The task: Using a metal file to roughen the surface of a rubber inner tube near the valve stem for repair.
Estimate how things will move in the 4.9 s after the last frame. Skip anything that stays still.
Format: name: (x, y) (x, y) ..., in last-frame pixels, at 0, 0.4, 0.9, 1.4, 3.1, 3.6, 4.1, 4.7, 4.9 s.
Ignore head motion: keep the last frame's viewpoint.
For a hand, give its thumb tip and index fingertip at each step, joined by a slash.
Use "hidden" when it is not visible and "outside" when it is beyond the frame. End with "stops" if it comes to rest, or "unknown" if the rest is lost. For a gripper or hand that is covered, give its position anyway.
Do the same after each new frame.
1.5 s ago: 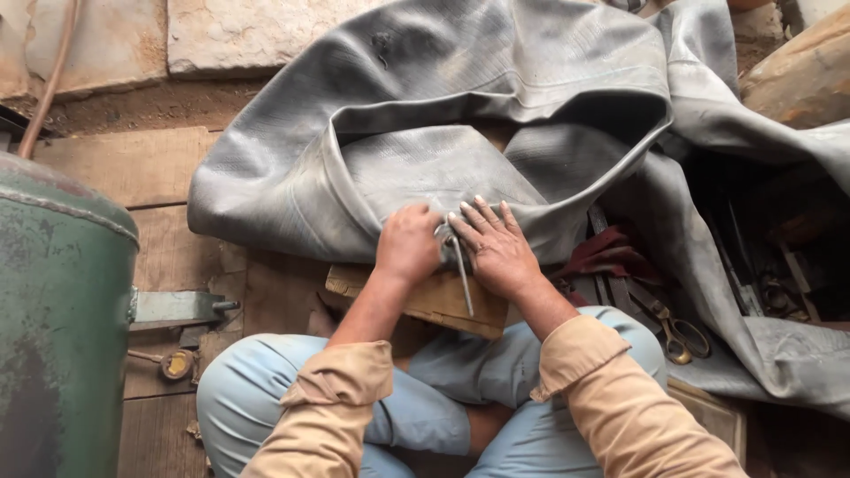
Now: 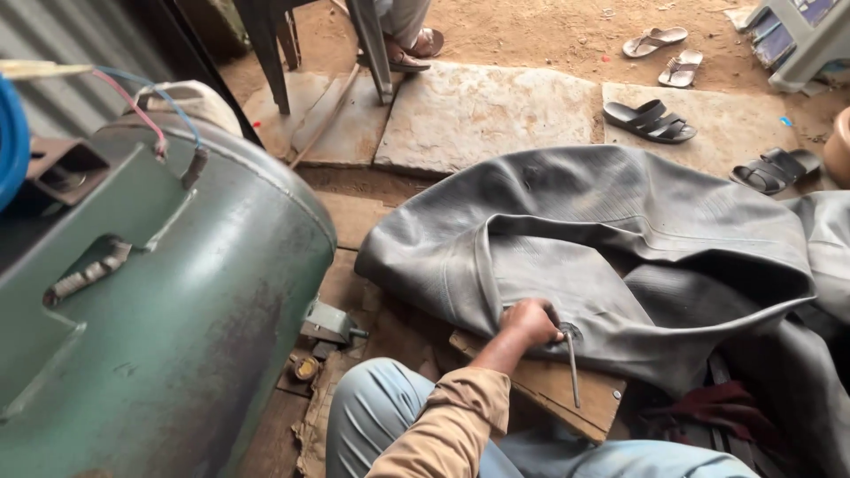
long flat metal rasp file: hidden hidden hidden hidden outside outside (699, 246) (678, 246) (678, 241)
left hand: (562, 336)/(556, 324) (562, 333)/(545, 309) (566, 324)/(557, 314) (548, 341)/(547, 315) (562, 335)/(555, 313) stops
right hand: (811, 433)/(806, 427) outside outside (518, 427)/(527, 427) outside outside (729, 217)/(691, 267) (706, 220)/(676, 270) (697, 214)/(675, 265)

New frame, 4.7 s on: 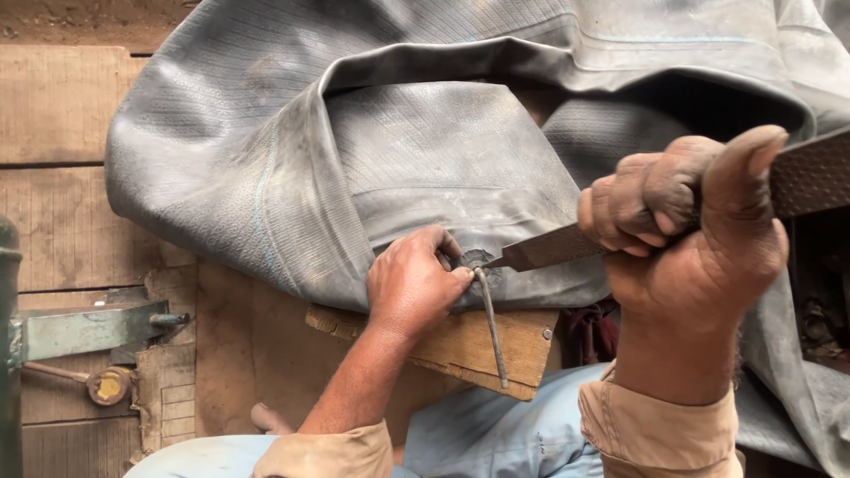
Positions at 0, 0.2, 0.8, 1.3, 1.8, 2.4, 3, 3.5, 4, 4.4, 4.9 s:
long flat metal rasp file: (691, 206) (700, 206) (713, 166) (819, 261) (799, 245) (788, 318) (792, 305) (780, 334) (684, 232) (568, 198) (532, 181)
left hand: (466, 273)/(453, 262) (469, 273)/(455, 262) (469, 274)/(470, 259) (471, 275)/(467, 259) (467, 274)/(466, 254) (466, 269)/(464, 251) (468, 272)/(462, 252) (463, 269)/(454, 250) (467, 270)/(457, 256) stops
right hand: (790, 161)/(672, 247) (780, 155)/(673, 245) (644, 145)/(611, 227) (829, 230)/(719, 285) (769, 218)/(696, 274) (667, 269)/(627, 304) (750, 273)/(678, 314) (677, 290)/(627, 308) (565, 187)/(587, 249) (491, 156)/(531, 223) (454, 147)/(487, 206)

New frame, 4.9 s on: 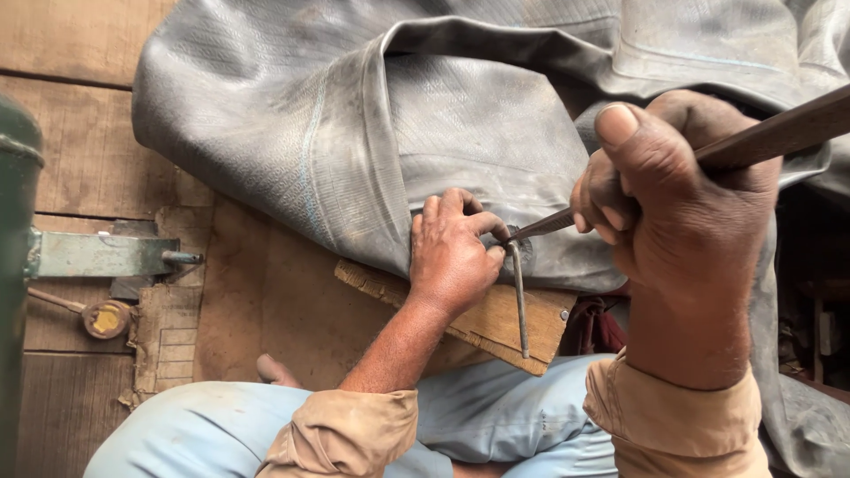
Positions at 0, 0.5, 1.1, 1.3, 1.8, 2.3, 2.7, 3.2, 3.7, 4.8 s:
long flat metal rasp file: (704, 159) (685, 129) (776, 237) (720, 223) (677, 167) (707, 308) (717, 288) (678, 239) (723, 331) outside
left hand: (501, 253)/(502, 244) (497, 249)/(495, 234) (500, 253)/(501, 237) (498, 254)/(501, 239) (499, 249)/(502, 234) (500, 245)/(500, 222) (498, 245)/(507, 229) (519, 251)/(513, 231) (504, 243)/(506, 226) (507, 260)/(513, 223)
right hand: (624, 117)/(633, 181) (598, 102)/(612, 163) (688, 179)/(690, 242) (626, 174)/(632, 233) (555, 144)/(573, 207) (554, 277)/(546, 285) (628, 252)/(612, 276) (587, 262)/(573, 256) (689, 288)/(622, 251) outside

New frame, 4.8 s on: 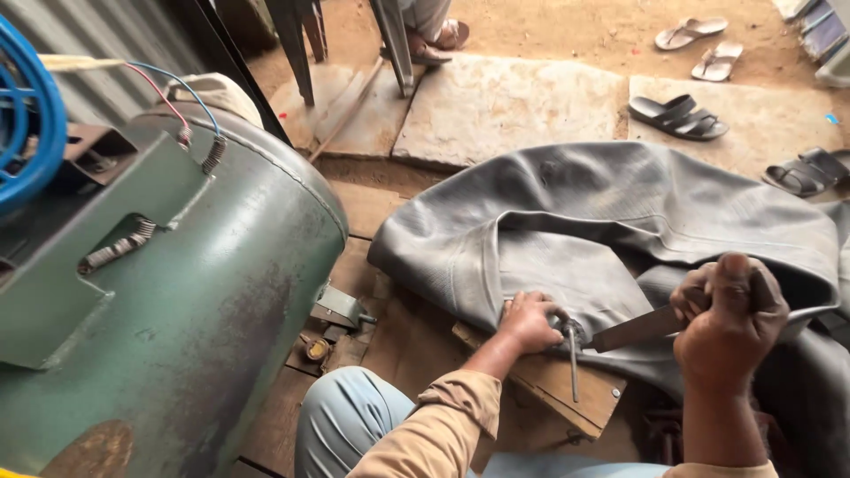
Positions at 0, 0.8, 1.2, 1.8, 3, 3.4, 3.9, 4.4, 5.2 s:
long flat metal rasp file: (664, 321) (664, 310) (652, 315) (646, 312) (713, 281) (709, 276) (690, 263) (700, 259) (695, 250)
right hand: (742, 256)/(711, 300) (699, 234)/(689, 260) (706, 230)/(689, 268) (699, 239)/(672, 279) (843, 268)/(727, 282) (831, 266)/(720, 276) (778, 231)/(710, 253) (754, 230)/(703, 253) (746, 212)/(696, 244)

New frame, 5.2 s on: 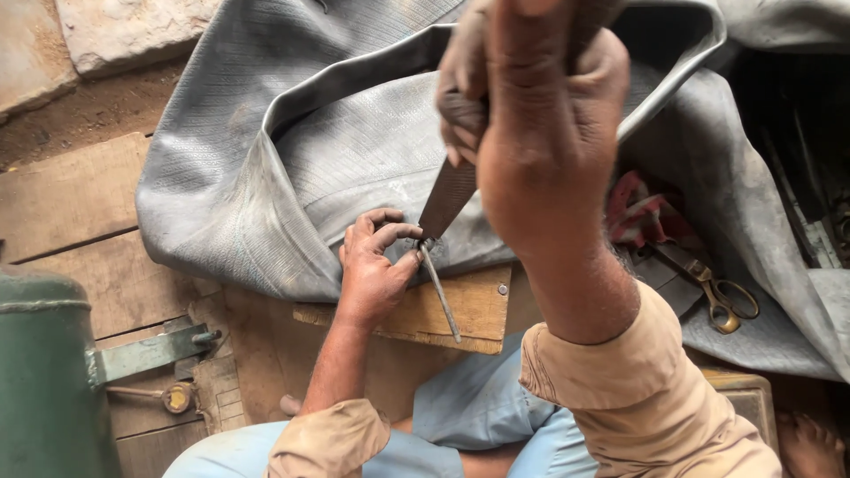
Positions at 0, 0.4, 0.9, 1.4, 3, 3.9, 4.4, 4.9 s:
long flat metal rasp file: (467, 162) (392, 185) (437, 322) (497, 384) (464, 153) (495, 277) (501, 271) (495, 264)
left hand: (421, 257)/(420, 239) (418, 257)/(411, 235) (375, 260)/(367, 226) (435, 280)/(428, 260) (428, 269)/(416, 262) (452, 310)/(452, 266) (477, 330)/(468, 268) (457, 308)/(446, 248)
right hand: (528, 15)/(480, 119) (368, 23)/(402, 116) (399, 163)/(424, 234) (462, 293)/(507, 344) (521, 91)/(499, 110) (498, 302)/(509, 268) (507, 303)/(521, 269) (506, 294)/(519, 250)

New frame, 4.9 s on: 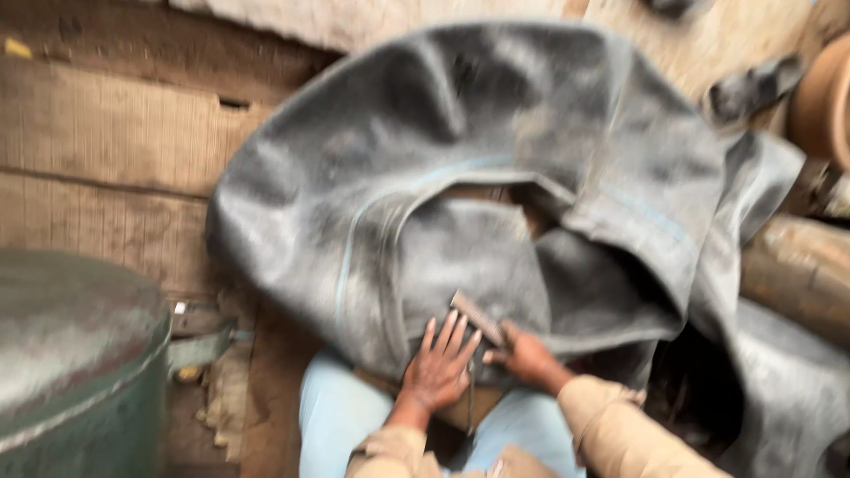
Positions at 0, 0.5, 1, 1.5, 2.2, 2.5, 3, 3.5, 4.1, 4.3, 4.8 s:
long flat metal rasp file: (486, 325) (502, 309) outside outside (516, 471) (517, 469) (521, 464) (528, 462) (535, 446) (525, 452) (524, 443)
left hand: (464, 371)/(476, 332) (465, 370)/(467, 343) (443, 375)/(446, 355) (438, 364)/(435, 347) (449, 359)/(443, 359) (451, 361)/(446, 361) (454, 364)/(448, 363) (459, 364)/(449, 365) (459, 360)/(451, 360) stops
right hand: (487, 357)/(504, 321) (492, 351)/(522, 324) outside outside outside outside outside outside outside outside outside

